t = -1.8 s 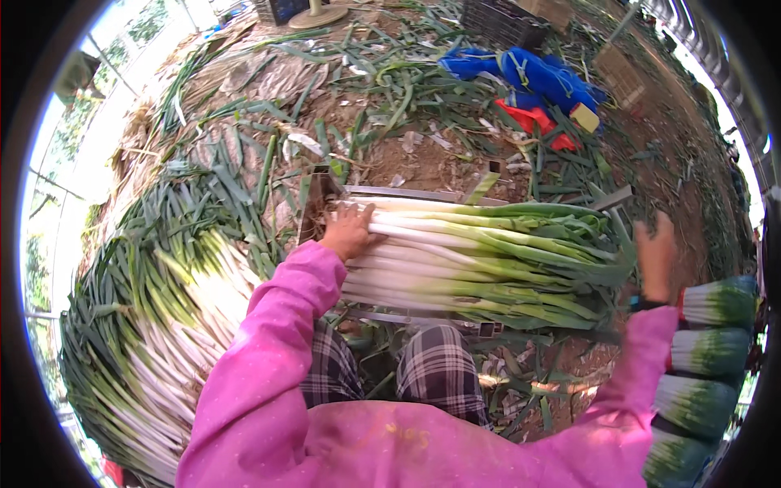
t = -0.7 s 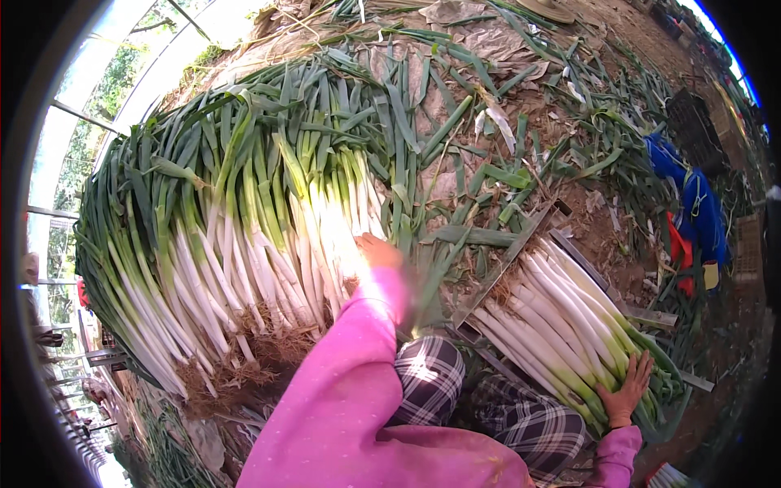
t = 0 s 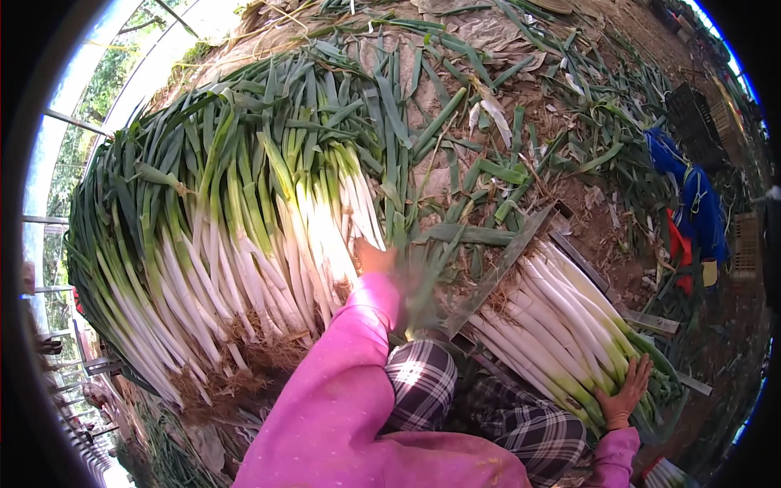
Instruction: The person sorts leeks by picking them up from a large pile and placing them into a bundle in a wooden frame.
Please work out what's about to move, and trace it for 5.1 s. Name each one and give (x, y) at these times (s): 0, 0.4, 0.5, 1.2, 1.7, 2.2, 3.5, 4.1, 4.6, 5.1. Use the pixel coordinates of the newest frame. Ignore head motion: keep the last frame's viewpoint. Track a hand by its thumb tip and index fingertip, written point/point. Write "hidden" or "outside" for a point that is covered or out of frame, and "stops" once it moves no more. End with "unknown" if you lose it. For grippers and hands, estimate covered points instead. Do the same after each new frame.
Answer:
large bunch of leeks: (359, 205) (355, 203) (377, 196) (363, 204) (366, 202) (326, 271) (255, 469) (228, 459) (257, 477) (258, 470)
left hand: (391, 241)/(359, 230) (387, 236)/(374, 233) (411, 227)/(405, 223) (390, 241)/(392, 238) (376, 238)/(384, 239) (352, 341)/(360, 325) unknown
right hand: (600, 385)/(636, 353) (599, 386)/(634, 353) (604, 388)/(639, 356) (602, 384)/(636, 354) (601, 383)/(637, 354) (486, 336)/(489, 288) unknown

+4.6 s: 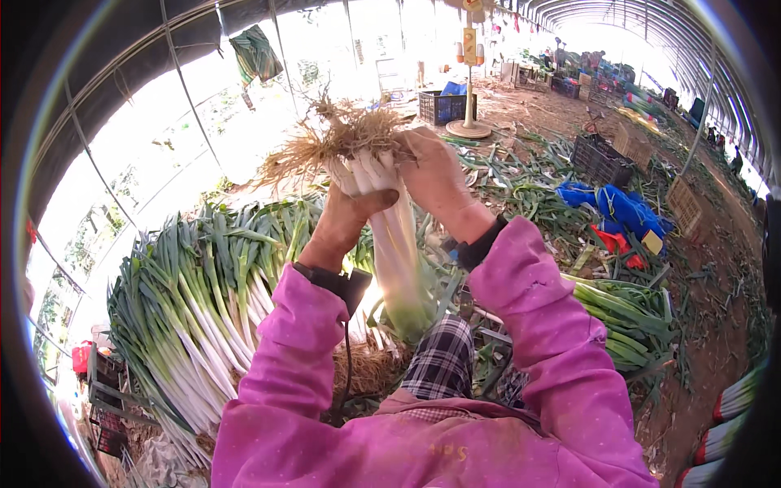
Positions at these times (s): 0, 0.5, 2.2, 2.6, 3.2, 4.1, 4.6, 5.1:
large bunch of leeks: (397, 250) (395, 256) (601, 142) (740, 147) (550, 304) (552, 307) (556, 310) (556, 303)
right hand: (406, 136)/(397, 127) (595, 140)/(592, 107) (507, 176)/(565, 153) unknown

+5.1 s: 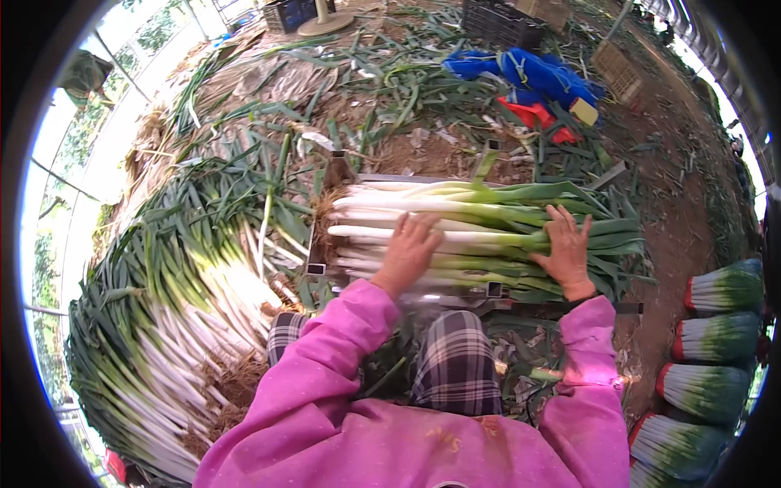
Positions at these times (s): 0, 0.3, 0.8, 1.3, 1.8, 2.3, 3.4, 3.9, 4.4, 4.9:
left hand: (431, 241)/(438, 231) (433, 275)/(440, 258) (405, 276)/(418, 260) (383, 285)/(396, 267) (375, 289)/(394, 268) (400, 297)/(414, 274) (414, 255)/(418, 244) (400, 280)/(408, 267) (413, 261)/(417, 244) (406, 273)/(415, 258)
right hand: (534, 253)/(543, 221) (542, 279)/(541, 259) (516, 292)/(521, 274) (508, 298)/(515, 279) (510, 293)/(513, 273) (509, 309)/(516, 290) (513, 294)/(510, 278) (517, 290)/(511, 278) (509, 299)/(508, 279) (523, 292)/(524, 272)

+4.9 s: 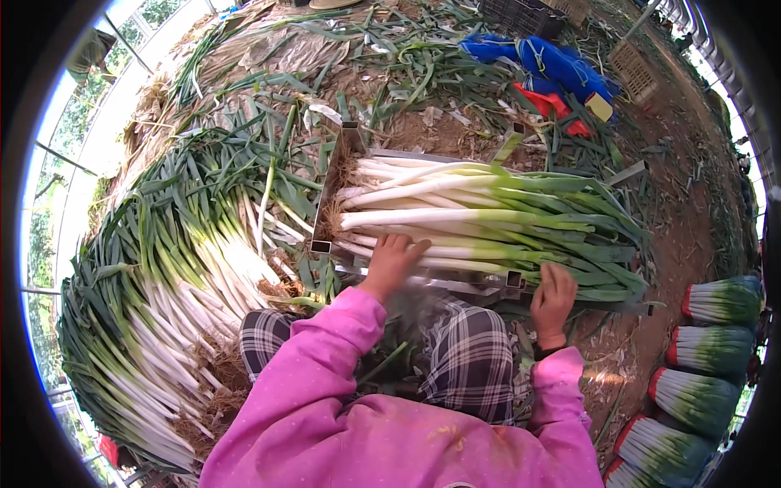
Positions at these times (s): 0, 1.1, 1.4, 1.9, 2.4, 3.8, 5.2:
large bunch of leeks: (476, 205) (476, 205) (476, 205) (476, 205) (478, 209) (488, 226) (469, 221)
left hand: (417, 255)/(428, 240) (451, 267)/(453, 247) (412, 257)/(411, 239) (388, 266)/(400, 244) (445, 225)/(448, 209) (464, 243)/(474, 235) (384, 199)/(384, 190)
right hand: (537, 284)/(540, 264) (534, 284)/(534, 267) (529, 267)/(523, 254) (525, 280)/(515, 265) (554, 259)/(554, 239) (534, 281)/(538, 264) (518, 234)/(519, 209)

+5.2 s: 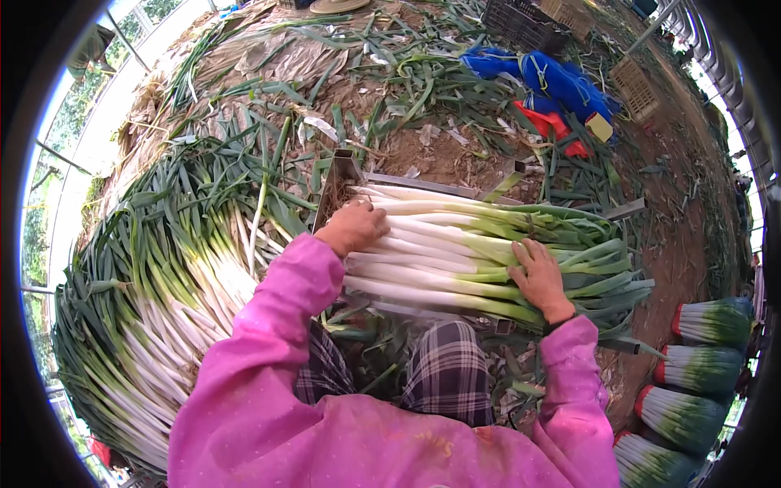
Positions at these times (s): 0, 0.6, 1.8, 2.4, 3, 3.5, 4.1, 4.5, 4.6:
single leek: hidden hidden (239, 212) (466, 221) hidden hidden hidden hidden hidden
small bunch of leeks: hidden hidden (213, 256) (213, 256) (211, 271) (202, 254) (433, 234) (505, 255) (526, 264)
left hand: (379, 225)/(380, 214) (230, 273)/(231, 273) (247, 231)/(244, 209) (407, 217)/(413, 212) (235, 303)/(219, 304) (225, 281)/(219, 268) (373, 350)/(386, 226) (371, 298)/(414, 240) (377, 294)/(428, 240)
right hand: (513, 266)/(515, 240) (524, 265)/(525, 235) (531, 265)/(531, 236) (517, 241)/(522, 214) (514, 236)/(517, 211) (502, 230)/(512, 205) (533, 192)/(492, 166) (634, 226)/(620, 196) (655, 268)/(653, 234)

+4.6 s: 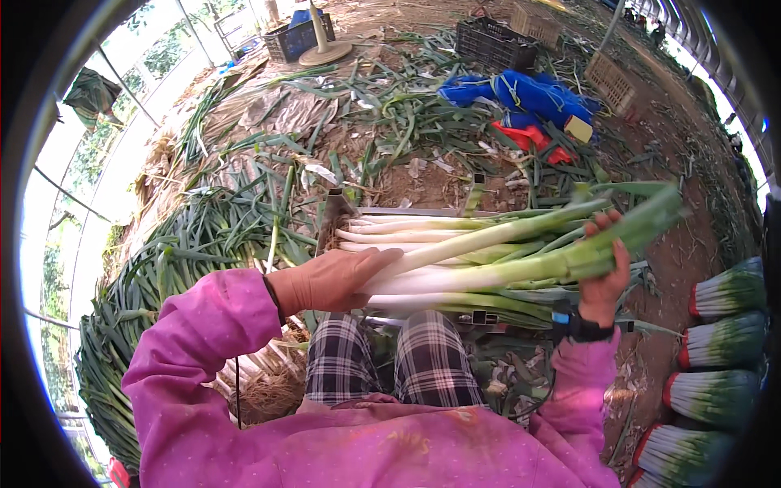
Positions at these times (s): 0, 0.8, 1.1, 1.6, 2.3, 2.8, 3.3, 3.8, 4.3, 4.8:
small bunch of leeks: (482, 256) (476, 259) (464, 259) (463, 257) (453, 250) stops
loose bunch of leeks: hidden hidden hidden (245, 291) (245, 291) (245, 291) (245, 291) (247, 282) (244, 297) (224, 321)
left hand: (363, 299)/(397, 248) (419, 255)/(422, 241) (417, 259)/(418, 242) (379, 254)/(372, 231) (275, 295)/(271, 288) (244, 301)/(241, 307) (280, 309)/(250, 310) (276, 292)/(249, 296) (269, 325)/(266, 321) (246, 355)/(251, 345)
right hand: (620, 239)/(612, 209) (532, 300)/(539, 319) (527, 289)/(529, 260) (536, 278)/(533, 242) (531, 276)/(528, 246) (534, 273)/(535, 244) (533, 272)/(533, 245) (535, 274)/(536, 244) (527, 271)/(528, 243) (262, 319)/(263, 326)

